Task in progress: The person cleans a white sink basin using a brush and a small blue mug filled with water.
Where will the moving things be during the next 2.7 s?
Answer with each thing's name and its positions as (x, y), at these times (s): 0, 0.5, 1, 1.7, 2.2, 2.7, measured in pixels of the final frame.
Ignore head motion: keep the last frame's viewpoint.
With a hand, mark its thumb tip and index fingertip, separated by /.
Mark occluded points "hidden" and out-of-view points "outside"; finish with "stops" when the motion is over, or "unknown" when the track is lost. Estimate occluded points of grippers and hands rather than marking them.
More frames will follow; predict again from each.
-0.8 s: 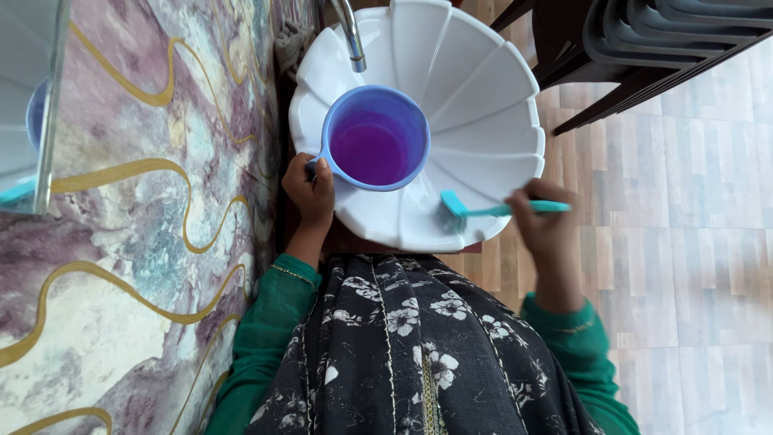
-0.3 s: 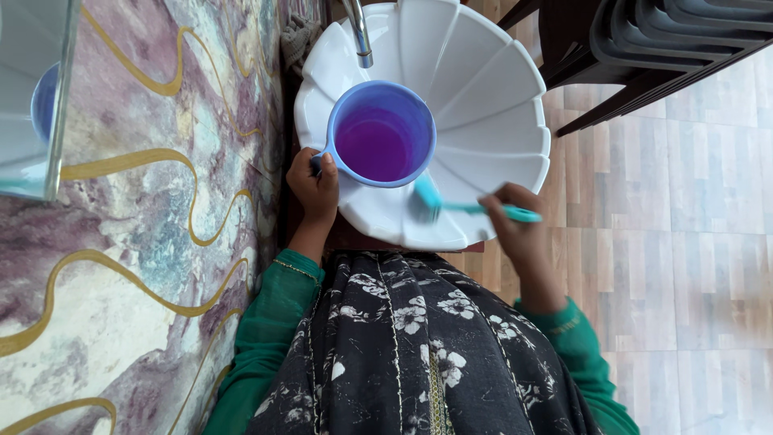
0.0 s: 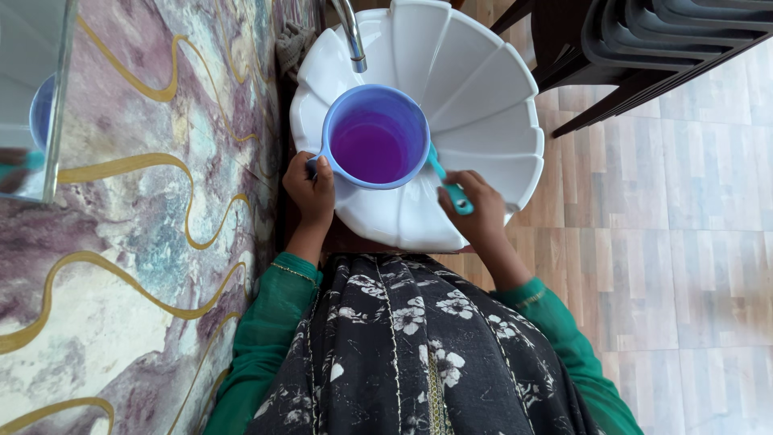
teal scrub brush: (446, 181) (442, 184) (453, 179) (474, 187) (459, 172) (456, 172)
right hand: (439, 191)/(448, 185) (441, 198)/(447, 190) (454, 194)/(460, 184) (474, 201)/(481, 190) (462, 188)/(468, 180) (465, 187)/(470, 174)

